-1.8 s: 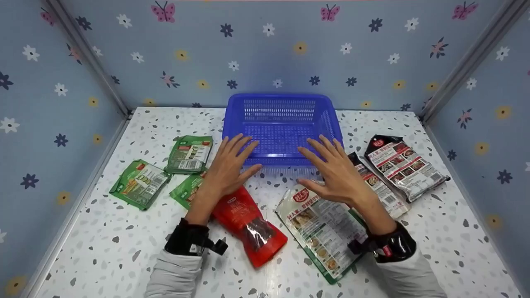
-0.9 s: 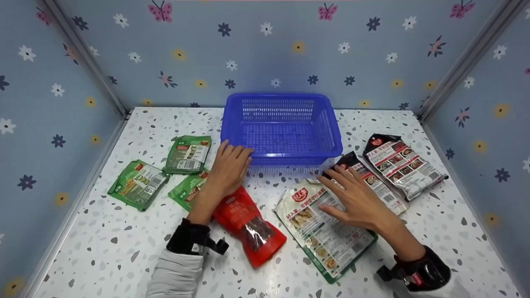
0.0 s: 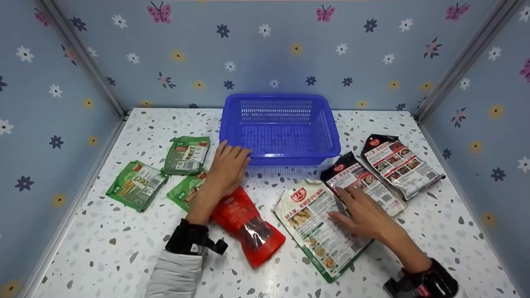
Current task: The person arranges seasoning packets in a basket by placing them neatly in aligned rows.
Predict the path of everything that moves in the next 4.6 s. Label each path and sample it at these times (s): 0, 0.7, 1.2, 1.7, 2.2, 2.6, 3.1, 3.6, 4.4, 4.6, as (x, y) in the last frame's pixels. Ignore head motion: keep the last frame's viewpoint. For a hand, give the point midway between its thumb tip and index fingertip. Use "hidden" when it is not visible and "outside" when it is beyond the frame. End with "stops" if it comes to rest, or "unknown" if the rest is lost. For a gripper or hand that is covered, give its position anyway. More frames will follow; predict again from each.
white and green mushroom soup seasoning pouch: (321, 229) (321, 229) (321, 229) (322, 229) (322, 229) (322, 229) (323, 231) (324, 228) (306, 188) (300, 172)
right hand: (327, 198) (328, 200) (330, 208) (329, 202) (325, 209) (325, 203) (328, 206) (325, 200) (323, 167) (319, 154)

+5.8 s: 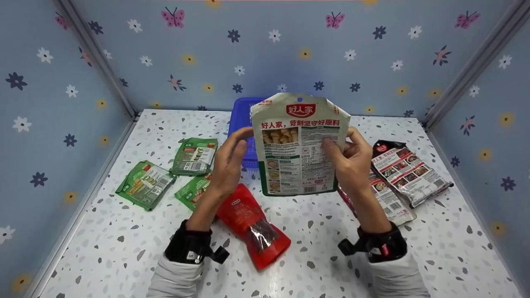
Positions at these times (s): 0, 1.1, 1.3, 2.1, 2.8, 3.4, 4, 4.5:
white and green mushroom soup seasoning pouch: (299, 147) (302, 143) (302, 143) (297, 142) (284, 133) (286, 135) (293, 142) (297, 143)
left hand: (246, 132) (283, 155) (284, 156) (279, 155) (266, 145) (255, 146) (276, 153) (284, 158)
right hand: (321, 134) (323, 133) (322, 134) (316, 133) (317, 130) (295, 147) (286, 156) (302, 146)

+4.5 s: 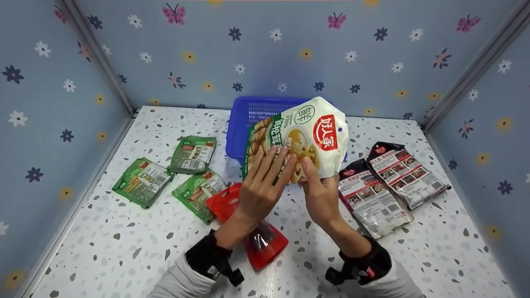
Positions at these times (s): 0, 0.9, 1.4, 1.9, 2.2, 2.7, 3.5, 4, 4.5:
white and green mushroom soup seasoning pouch: (296, 142) (304, 138) (331, 125) (345, 120) (345, 120) (349, 119) (341, 107) (335, 115) (331, 120)
left hand: (283, 158) (291, 163) (275, 155) (258, 153) stops
right hand: (302, 145) (318, 136) (347, 122) (361, 117) (361, 118) (361, 116) (344, 97) (334, 106) (330, 111)

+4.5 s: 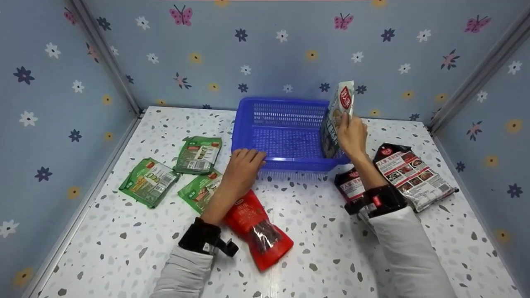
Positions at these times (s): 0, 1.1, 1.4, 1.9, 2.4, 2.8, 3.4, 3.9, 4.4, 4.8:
right hand: (336, 112) (335, 111) (338, 110) (342, 110) (347, 111) (354, 122) (353, 154) (363, 174) (367, 181) (365, 189)

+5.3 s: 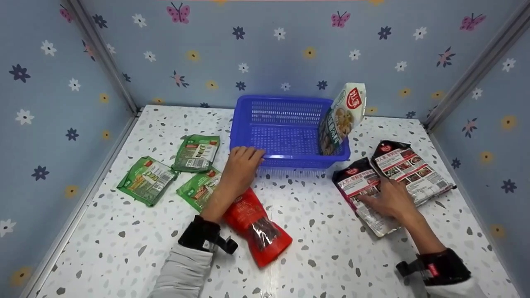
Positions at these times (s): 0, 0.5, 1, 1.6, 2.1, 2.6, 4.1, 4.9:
dark purple pickled fish seasoning pouch: (371, 197) (365, 200) (366, 202) (365, 210) (366, 218) hidden (308, 141) (306, 143)
left hand: (259, 152) (259, 152) (259, 152) (259, 152) (259, 152) (259, 152) (286, 151) (291, 160)
right hand: (362, 182) (362, 187) (364, 186) (361, 186) (364, 194) (347, 180) (318, 130) (317, 133)

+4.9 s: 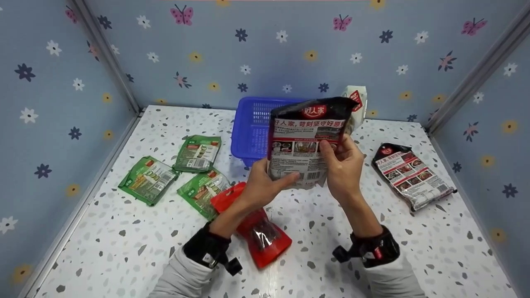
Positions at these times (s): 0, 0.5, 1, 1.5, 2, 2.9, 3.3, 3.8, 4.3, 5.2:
dark purple pickled fish seasoning pouch: (306, 142) (305, 143) (298, 135) (290, 131) (294, 138) (303, 147) (303, 146) (308, 144) (336, 132) (362, 124)
left hand: (291, 161) (290, 159) (282, 152) (267, 141) (268, 145) (283, 157) (282, 157) (290, 161) (274, 155) (258, 153)
right hand: (317, 135) (316, 134) (315, 131) (306, 138) (295, 151) (315, 140) (319, 140) (325, 139) (353, 129) (379, 122)

